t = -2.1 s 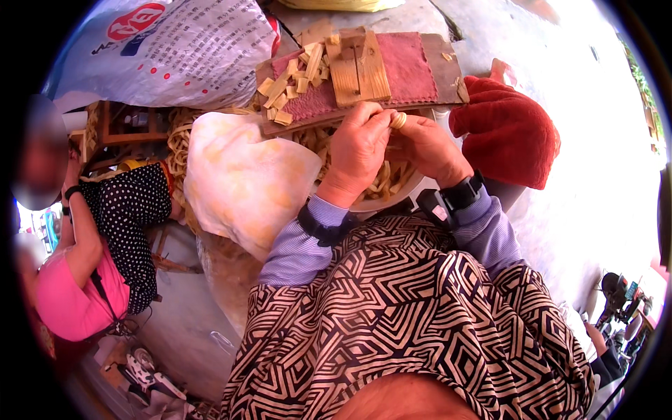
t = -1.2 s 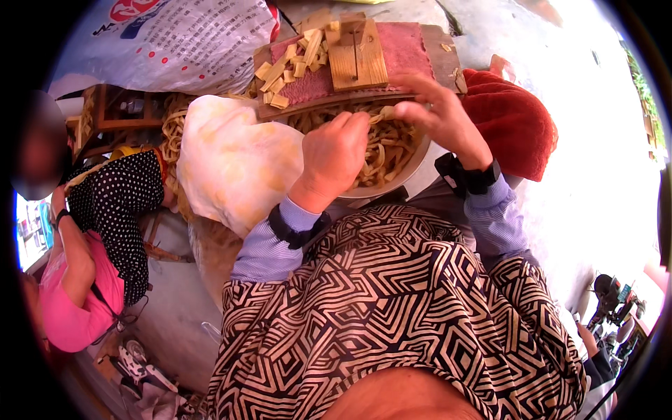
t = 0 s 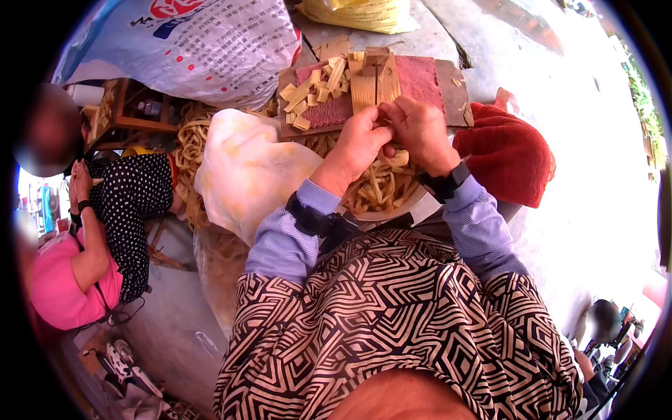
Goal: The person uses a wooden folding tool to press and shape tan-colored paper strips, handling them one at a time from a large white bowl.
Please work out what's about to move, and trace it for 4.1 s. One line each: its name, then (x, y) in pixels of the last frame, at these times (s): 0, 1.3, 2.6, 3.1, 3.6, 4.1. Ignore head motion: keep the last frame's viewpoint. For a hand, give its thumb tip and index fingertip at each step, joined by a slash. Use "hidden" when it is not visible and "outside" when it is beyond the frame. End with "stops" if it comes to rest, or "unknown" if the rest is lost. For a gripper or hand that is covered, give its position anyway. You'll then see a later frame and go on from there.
long tan strip: (386, 134) (403, 141) (407, 131) (407, 144) (397, 134) (373, 90)
left hand: (393, 127)/(397, 125) (401, 148)/(402, 130) (403, 151)/(398, 152) (395, 151)/(390, 150) (384, 140)/(383, 138) (360, 91)/(361, 92)
right hand: (391, 108)/(396, 110) (402, 146)/(396, 140) (416, 146)/(410, 133) (424, 135)/(410, 128) (413, 130)/(411, 136) (398, 90)/(396, 89)

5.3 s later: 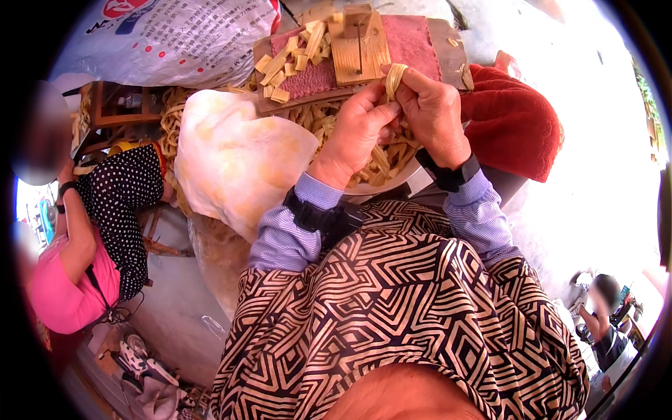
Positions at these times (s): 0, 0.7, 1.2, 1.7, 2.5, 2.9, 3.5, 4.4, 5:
long tan strip: (394, 80) (392, 85) (381, 104) (382, 98) (359, 77) (373, 120) (386, 100) (384, 124) (384, 97)
left hand: (398, 102)/(405, 92) (393, 91)/(390, 82) (370, 125)/(375, 133) (365, 101)/(364, 106) (356, 76)/(359, 83) (370, 82)/(379, 91) (384, 115)/(388, 115) (372, 137)/(382, 146) (374, 101)/(369, 104)
right hand: (394, 82)/(400, 88) (391, 89)/(383, 83) (405, 89)/(404, 77) (402, 89)/(397, 90) (382, 60)/(382, 54) (372, 114)/(370, 127) (390, 96)/(393, 98) (396, 104)/(395, 93) (397, 86)/(394, 92)

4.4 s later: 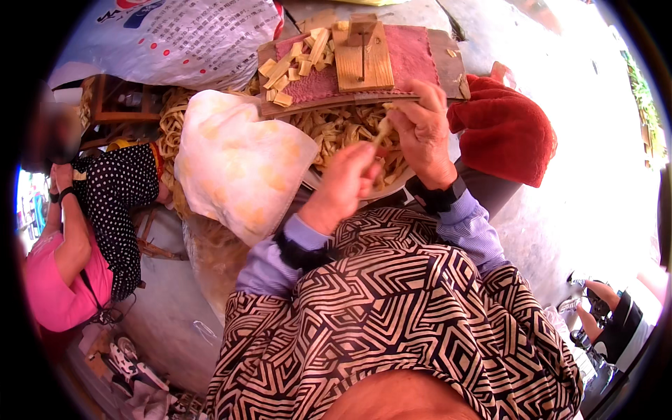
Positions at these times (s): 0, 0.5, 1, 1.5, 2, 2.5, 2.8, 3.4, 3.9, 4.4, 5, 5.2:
long tan strip: (382, 131) (383, 105) (365, 63) (380, 89) (371, 149) (430, 141) (475, 104) (405, 109) (396, 103) (384, 123) (365, 64) (354, 64)
left hand: (370, 143)/(379, 152) (373, 108)/(368, 111) (353, 60)/(352, 61) (385, 91)/(387, 91) (364, 158)/(376, 152) (428, 119)/(434, 109) (440, 94)/(456, 93) (387, 115)/(396, 100) (390, 107)/(391, 112) (373, 135)/(366, 135) (346, 65)/(348, 70) (343, 57)/(340, 58)
right hand: (394, 112)/(393, 101) (396, 94)/(392, 100) (385, 57)/(382, 57) (388, 105)/(384, 105) (389, 137)/(377, 115) (430, 127)/(422, 131) (460, 91)/(439, 85) (398, 110)/(395, 120) (404, 108)/(403, 102) (391, 132)/(382, 106) (392, 57)/(386, 59) (385, 60)/(386, 57)

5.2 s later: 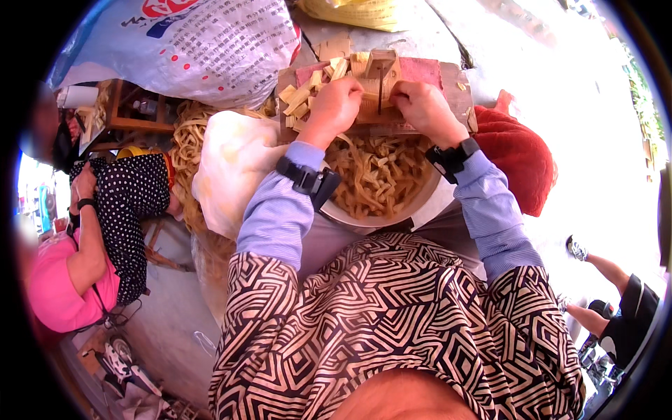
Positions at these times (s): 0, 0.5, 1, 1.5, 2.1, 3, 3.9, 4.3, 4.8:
long tan strip: (369, 97) (387, 134) (405, 118) (399, 145) (404, 153) (382, 97) (364, 105) (391, 131) (392, 130)
left hand: (358, 89)/(356, 89) (390, 126)/(395, 133) (399, 125)/(410, 126) (381, 150)/(397, 132) (388, 165)/(395, 173) (356, 99)/(354, 99) (344, 104)/(339, 111) (391, 134)/(388, 150) (394, 146)/(402, 143)
right hand: (398, 94)/(398, 91) (387, 109)/(387, 102) (400, 115)/(394, 123) (392, 146)/(395, 164) (416, 140)/(416, 136) (413, 99)/(421, 117) (416, 120)/(414, 117) (398, 123)/(400, 127) (394, 138)/(396, 138)

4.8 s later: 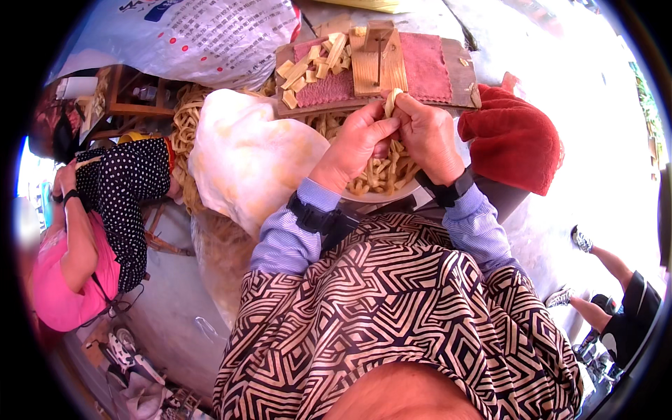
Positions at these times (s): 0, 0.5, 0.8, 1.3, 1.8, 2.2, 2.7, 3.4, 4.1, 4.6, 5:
long tan strip: (392, 101) (400, 121) (397, 126) (395, 122) (397, 116) (406, 122) (379, 115) (389, 93) (401, 116) (396, 126) (387, 138)
left hand: (394, 117)/(403, 114) (386, 129)/(395, 111) (397, 133)/(396, 121) (393, 120)/(393, 113) (383, 129)/(384, 126) (388, 135)/(386, 138) (376, 102)/(390, 103) (384, 104)/(394, 113) (388, 122)/(384, 121) (395, 130)/(392, 126) (384, 141)/(386, 133)
right hand: (394, 108)/(396, 109) (400, 117)/(385, 125) (395, 131)/(387, 128) (400, 135)/(403, 133) (437, 92)/(435, 92) (428, 117)/(436, 130) (394, 167)/(376, 152) (418, 133)/(407, 116) (405, 123)/(403, 116) (402, 120)/(397, 121) (390, 145)/(388, 133)

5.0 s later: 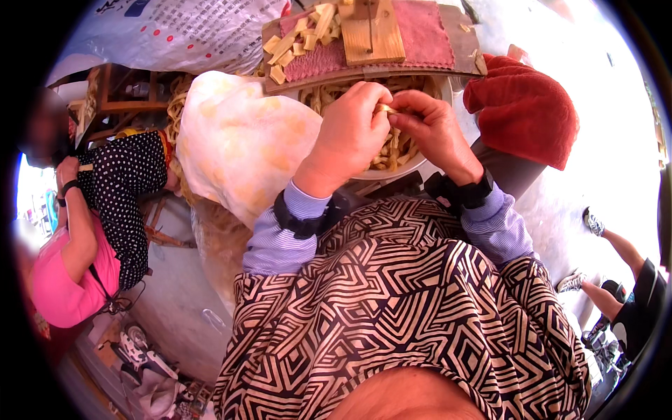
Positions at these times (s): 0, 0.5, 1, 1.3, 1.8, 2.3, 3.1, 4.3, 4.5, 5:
long tan strip: (385, 108) (392, 99) (407, 84) (384, 71) (400, 87) (369, 64) (376, 52) (344, 34) (336, 45) hidden
left hand: (382, 111)/(384, 102) (383, 105)/(383, 98) (358, 82)/(359, 94) (390, 76)/(382, 60) (384, 89)/(383, 86) (328, 77)/(327, 77) (359, 51)/(363, 54) (340, 32)/(339, 39) (328, 31)/(352, 41) outside
right hand: (389, 115)/(386, 103) (403, 104)/(386, 99) (435, 83)/(438, 83) (416, 81)/(413, 70) (421, 89)/(422, 82) (457, 60)/(464, 53) (397, 49)/(392, 45) (407, 38)/(406, 34) (413, 52)/(404, 59) (410, 101)/(407, 96)

